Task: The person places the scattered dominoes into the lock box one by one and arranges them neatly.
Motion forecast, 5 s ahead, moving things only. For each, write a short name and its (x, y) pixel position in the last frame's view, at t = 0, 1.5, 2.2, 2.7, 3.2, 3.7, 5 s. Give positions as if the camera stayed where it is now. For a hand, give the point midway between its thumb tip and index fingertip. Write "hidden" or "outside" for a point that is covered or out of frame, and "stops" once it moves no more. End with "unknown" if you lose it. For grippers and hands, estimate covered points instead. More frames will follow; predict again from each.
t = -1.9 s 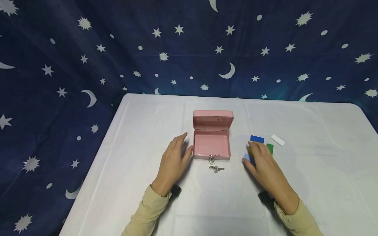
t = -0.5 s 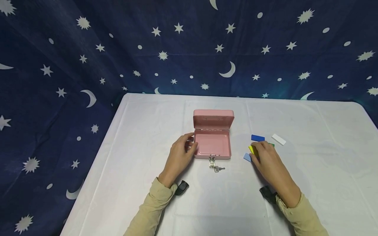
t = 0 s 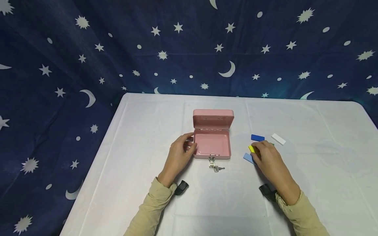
yellow domino: (252, 149) (252, 148) (247, 146) (241, 144) (233, 142) (226, 141) (217, 142)
right hand: (255, 151) (254, 149) (248, 147) (242, 144) (232, 142) (225, 141) (217, 141)

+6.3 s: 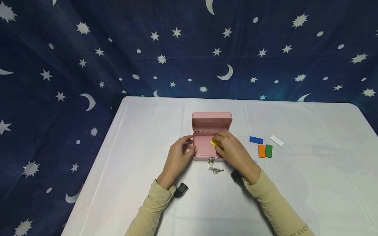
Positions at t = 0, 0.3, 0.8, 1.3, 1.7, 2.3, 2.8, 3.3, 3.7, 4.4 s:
right hand: (216, 143) (216, 143) (219, 143) (223, 141) (229, 139) (237, 138) (244, 139) (249, 139) (252, 140) (255, 140)

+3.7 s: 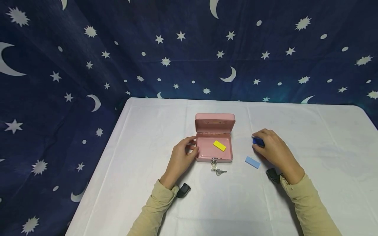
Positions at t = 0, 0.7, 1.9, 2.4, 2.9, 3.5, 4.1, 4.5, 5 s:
dark blue domino: (258, 141) (259, 141) (255, 140) (248, 143) (242, 143) (235, 145) (227, 148) (224, 148) (220, 149)
right hand: (255, 141) (258, 141) (254, 141) (247, 142) (242, 143) (232, 145) (224, 148) (221, 148) (217, 150)

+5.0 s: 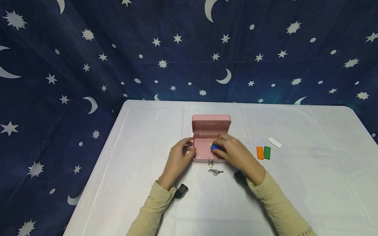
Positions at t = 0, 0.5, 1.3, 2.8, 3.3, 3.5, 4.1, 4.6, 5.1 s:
right hand: (214, 149) (212, 150) (210, 151) (220, 147) (226, 146) (229, 146) (237, 144) (246, 145) (248, 147)

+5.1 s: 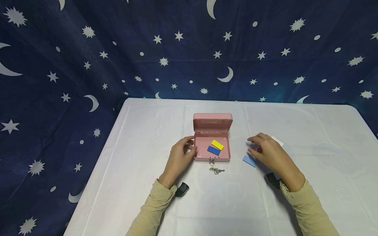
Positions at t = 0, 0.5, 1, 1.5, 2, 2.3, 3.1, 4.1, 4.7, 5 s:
orange domino: (262, 150) (262, 150) (262, 150) (261, 150) (261, 151) (261, 150) (258, 147) (246, 145) (239, 145) (236, 144)
right hand: (250, 146) (255, 147) (258, 149) (259, 151) (259, 153) (259, 153) (256, 150) (245, 147) (237, 146) (233, 146)

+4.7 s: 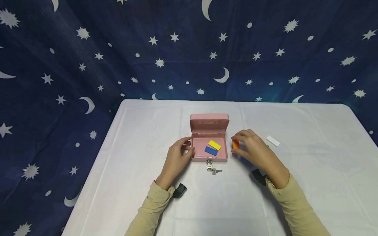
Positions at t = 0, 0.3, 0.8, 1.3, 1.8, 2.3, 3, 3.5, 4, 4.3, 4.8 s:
orange domino: (236, 145) (232, 144) (226, 144) (221, 145) (217, 146) stops
right hand: (234, 146) (230, 146) (223, 146) (217, 146) (214, 147) (213, 149) (214, 149) (217, 149) (223, 149) (227, 150) (233, 152)

